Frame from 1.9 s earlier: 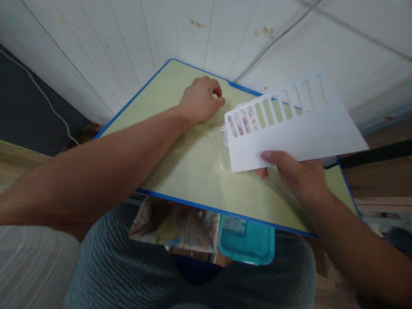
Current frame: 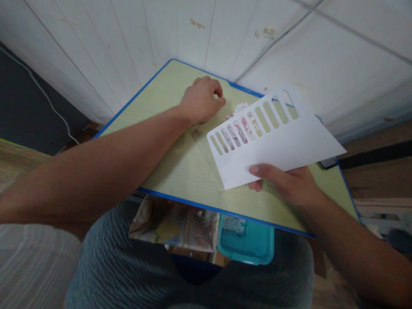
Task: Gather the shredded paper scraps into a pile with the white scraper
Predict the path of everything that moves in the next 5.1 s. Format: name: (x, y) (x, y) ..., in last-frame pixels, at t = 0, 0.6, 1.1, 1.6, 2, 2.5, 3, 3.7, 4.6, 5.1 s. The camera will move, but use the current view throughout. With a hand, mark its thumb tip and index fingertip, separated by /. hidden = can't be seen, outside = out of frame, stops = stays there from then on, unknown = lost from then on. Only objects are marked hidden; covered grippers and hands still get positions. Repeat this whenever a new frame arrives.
white slotted plastic scraper: (270, 142) (259, 152) (256, 156) (301, 127) (307, 121) (290, 129) (291, 128) (269, 142) (254, 155) (253, 155)
right hand: (243, 168)/(254, 181) (232, 180)/(248, 195) (233, 186)/(248, 204) (261, 154)/(270, 165) (270, 151)/(282, 158) (262, 153)/(272, 165) (262, 153)/(272, 165) (240, 170)/(253, 182) (230, 186)/(245, 201) (228, 187)/(245, 203)

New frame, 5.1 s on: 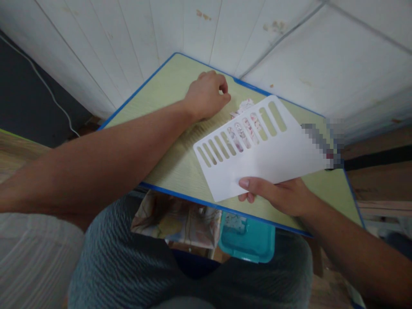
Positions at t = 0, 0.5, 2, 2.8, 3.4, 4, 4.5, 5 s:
white slotted plastic scraper: (258, 153) (254, 157) (273, 143) (259, 161) (259, 160) (321, 119) (316, 119) (313, 122)
right hand: (232, 184)/(248, 201) (231, 191)/(246, 207) (246, 173)/(256, 181) (250, 191)/(254, 189) (247, 192)/(259, 197) (280, 140)/(292, 148) (280, 135)/(291, 146) (271, 141)/(280, 154)

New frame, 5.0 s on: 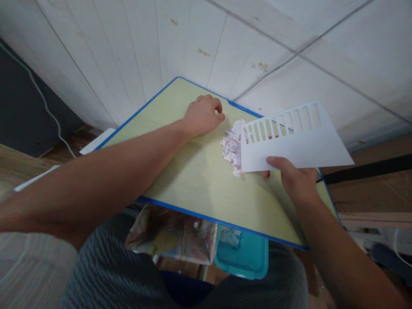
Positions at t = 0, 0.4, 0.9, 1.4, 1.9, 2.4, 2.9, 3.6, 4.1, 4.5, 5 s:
white slotted plastic scraper: (295, 142) (279, 147) (289, 147) (276, 155) (264, 161) (253, 169) (267, 159) (283, 145) stops
right hand: (262, 158)/(270, 169) (250, 162)/(258, 172) (257, 164)/(267, 170) (245, 174)/(257, 186) (234, 188)/(247, 205) (230, 196)/(241, 210) (236, 181)/(247, 200) (249, 162)/(257, 179) (246, 169)/(258, 184) (247, 169)/(258, 184) (253, 166)/(263, 179)

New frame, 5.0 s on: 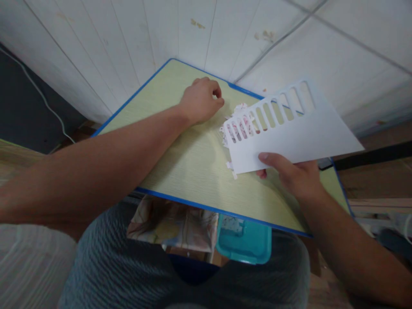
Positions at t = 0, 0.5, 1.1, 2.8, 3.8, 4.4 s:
white slotted plastic scraper: (288, 132) (295, 129) (275, 145) (304, 126) (258, 161) (270, 148)
right hand: (255, 153)/(266, 167) (254, 153)/(266, 167) (237, 172)/(255, 190) (264, 145)/(262, 151) (247, 187)/(252, 188) (251, 175)/(255, 173)

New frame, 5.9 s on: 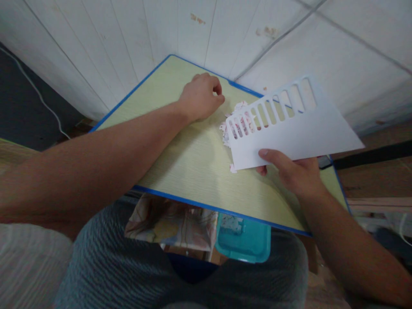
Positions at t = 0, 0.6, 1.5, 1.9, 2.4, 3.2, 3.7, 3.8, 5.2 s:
white slotted plastic scraper: (289, 129) (290, 128) (288, 126) (279, 136) (274, 138) (260, 157) (270, 141) (300, 122) (260, 163)
right hand: (253, 148)/(266, 165) (253, 147)/(264, 165) (252, 149)/(263, 163) (253, 161)/(262, 170) (249, 164)/(261, 175) (251, 184)/(261, 188) (249, 165)/(262, 175) (259, 144)/(268, 160) (253, 190)/(259, 191)

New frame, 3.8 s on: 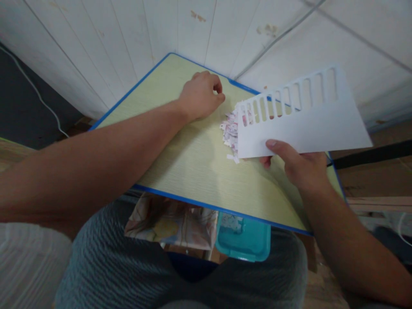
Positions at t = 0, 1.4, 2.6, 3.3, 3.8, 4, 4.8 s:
white slotted plastic scraper: (301, 121) (261, 162) (276, 138) (259, 157) (307, 121) (314, 118) (276, 125)
left hand: (219, 97)/(222, 98) (218, 97)/(220, 97) (218, 97)/(219, 96) (218, 97)/(219, 97) (219, 98)/(221, 98) (217, 98)/(219, 96) (205, 96)/(206, 98)
right hand: (259, 143)/(269, 159) (253, 190)/(259, 190) (250, 164)/(259, 172) (251, 186)/(258, 188) (274, 135)/(277, 141) (279, 132)/(285, 132) (263, 121)/(265, 124)

